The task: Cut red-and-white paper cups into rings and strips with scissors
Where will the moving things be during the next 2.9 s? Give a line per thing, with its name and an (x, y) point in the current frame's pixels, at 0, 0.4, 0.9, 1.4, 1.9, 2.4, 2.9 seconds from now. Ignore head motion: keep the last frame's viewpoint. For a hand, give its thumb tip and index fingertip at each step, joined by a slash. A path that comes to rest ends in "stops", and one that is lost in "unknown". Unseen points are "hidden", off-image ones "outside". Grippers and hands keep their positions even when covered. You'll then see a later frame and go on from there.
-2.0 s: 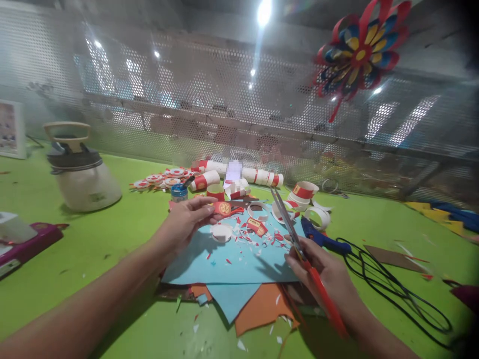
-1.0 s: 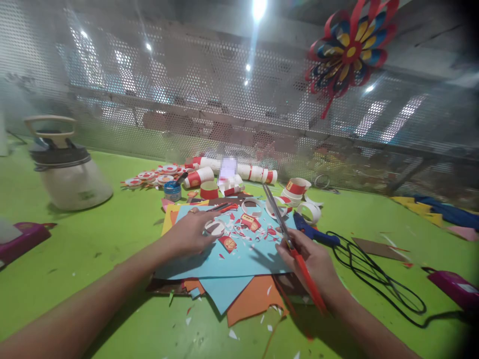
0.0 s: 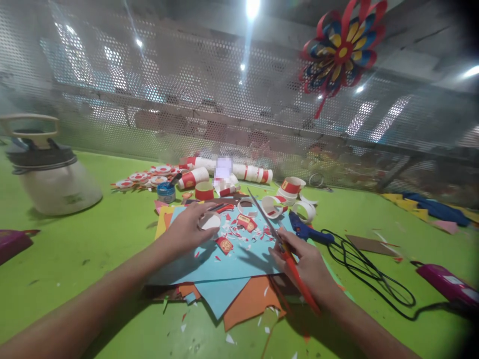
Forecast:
red and yellow handled scissors: (284, 251) (272, 254) (265, 256) (283, 268) stops
round cup base with red flower pattern: (210, 222) (207, 208) (221, 228) (234, 242) (236, 229) (239, 228) (233, 237)
left hand: (218, 227)/(217, 208) (207, 200)/(213, 199) (220, 218)/(229, 206) (228, 236)/(239, 214) (222, 218)/(242, 222) (226, 218)/(241, 234) (225, 221)/(243, 216)
right hand: (273, 251)/(270, 237) (275, 265)/(268, 244) (271, 255)/(264, 242) (241, 244)/(234, 244) (244, 238)/(243, 240) (242, 235)/(241, 247) (244, 247)/(237, 243)

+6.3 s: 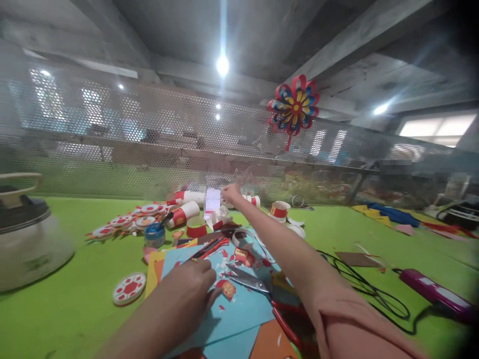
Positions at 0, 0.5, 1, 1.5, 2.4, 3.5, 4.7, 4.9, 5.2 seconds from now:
short stack of red-and-white paper cups: (183, 213) (193, 227) (207, 247) (232, 284) (207, 213) (179, 223) stops
red-and-white paper cup: hidden hidden hidden (248, 301) (261, 251) (255, 267) (235, 260) (216, 255) (204, 252)
left hand: (217, 286)/(209, 296) (216, 284)/(213, 287) (208, 256)/(213, 242) (232, 304)/(237, 254) (216, 221)/(220, 196) (214, 215)/(211, 209) (232, 253)/(242, 249) (215, 246)/(217, 234) (204, 244)/(206, 232)

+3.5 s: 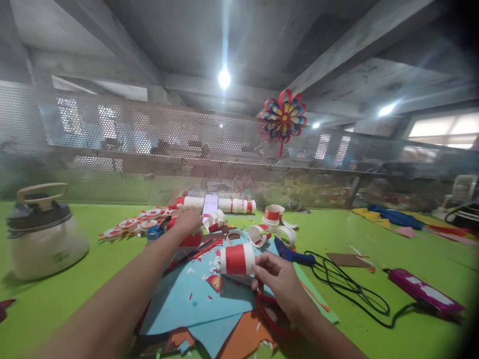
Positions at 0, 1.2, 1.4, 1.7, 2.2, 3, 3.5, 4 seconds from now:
red and yellow handled scissors: (256, 292) (256, 292) (256, 292) (256, 292) (256, 291) (224, 282) (236, 292) (234, 283)
red-and-white paper cup: (237, 259) (215, 249) (201, 247) (193, 246) (215, 282) (175, 230) (186, 247) (189, 240)
left hand: (208, 217)/(206, 212) (212, 244)/(223, 242) (200, 239)/(205, 231) (192, 238)/(196, 230) (223, 277)/(228, 257) (169, 230)/(174, 217) (180, 242)/(194, 221) (189, 239)/(188, 219)
right hand: (252, 265)/(256, 269) (228, 263)/(222, 273) (244, 285)/(242, 288) (279, 304)/(265, 288) (276, 296)/(261, 275) (253, 301)/(238, 283) (235, 332)/(235, 307) (237, 324)/(234, 312)

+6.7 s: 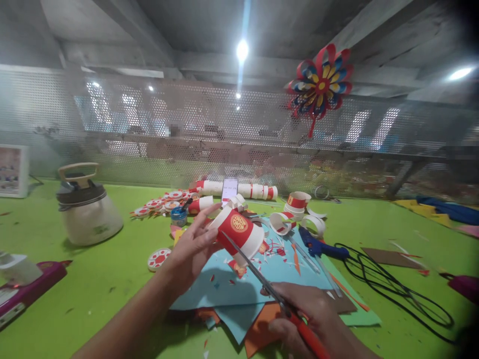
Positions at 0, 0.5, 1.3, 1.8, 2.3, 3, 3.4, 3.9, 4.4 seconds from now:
red and yellow handled scissors: (283, 304) (291, 293) (281, 282) (279, 284) (280, 287) stops
red-and-white paper cup: (237, 233) (225, 230) (225, 220) (237, 228) (238, 225) (238, 223) (240, 224) (242, 225) (243, 226)
left hand: (219, 233)/(223, 206) (213, 236)/(217, 213) (225, 232)/(222, 211) (236, 244)/(231, 220) (234, 236)/(229, 217) (234, 240)/(226, 216) (235, 235)/(230, 212) (236, 239)/(228, 212) (235, 232)/(237, 219)
right hand: (271, 322)/(264, 316) (297, 317)/(281, 312) (271, 296)/(276, 263) (270, 294)/(273, 259) (272, 299)/(272, 266) (276, 295)/(268, 277) (278, 291)/(265, 269) (271, 294)/(265, 296) (272, 292)/(265, 292)

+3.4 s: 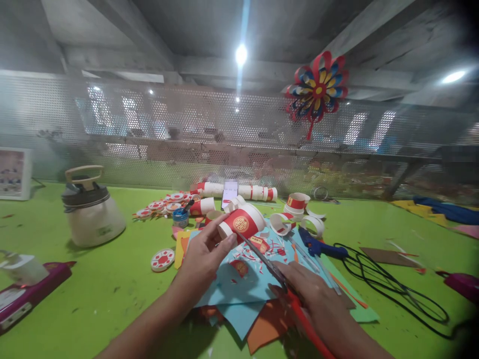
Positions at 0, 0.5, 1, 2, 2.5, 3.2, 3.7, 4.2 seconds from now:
left hand: (237, 234)/(232, 213) (238, 237)/(230, 212) (237, 231)/(239, 219) (233, 231)/(232, 223) stops
right hand: (279, 288)/(266, 268) (272, 291)/(267, 293) (273, 289)/(267, 289) (277, 286)/(267, 274) (290, 286)/(274, 263) (286, 292)/(271, 274) (278, 295)/(267, 282) (282, 292)/(267, 276)

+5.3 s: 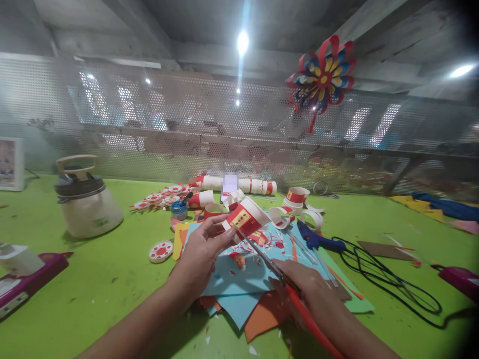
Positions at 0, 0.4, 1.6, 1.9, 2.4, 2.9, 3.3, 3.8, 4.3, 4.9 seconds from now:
right hand: (274, 283)/(263, 271) (278, 288)/(262, 273) (275, 280)/(264, 275) (275, 281)/(262, 276) (275, 285)/(264, 277) (277, 287)/(265, 283) (279, 287)/(266, 280) (278, 286)/(267, 287) (279, 284)/(264, 275) (281, 289)/(270, 290)

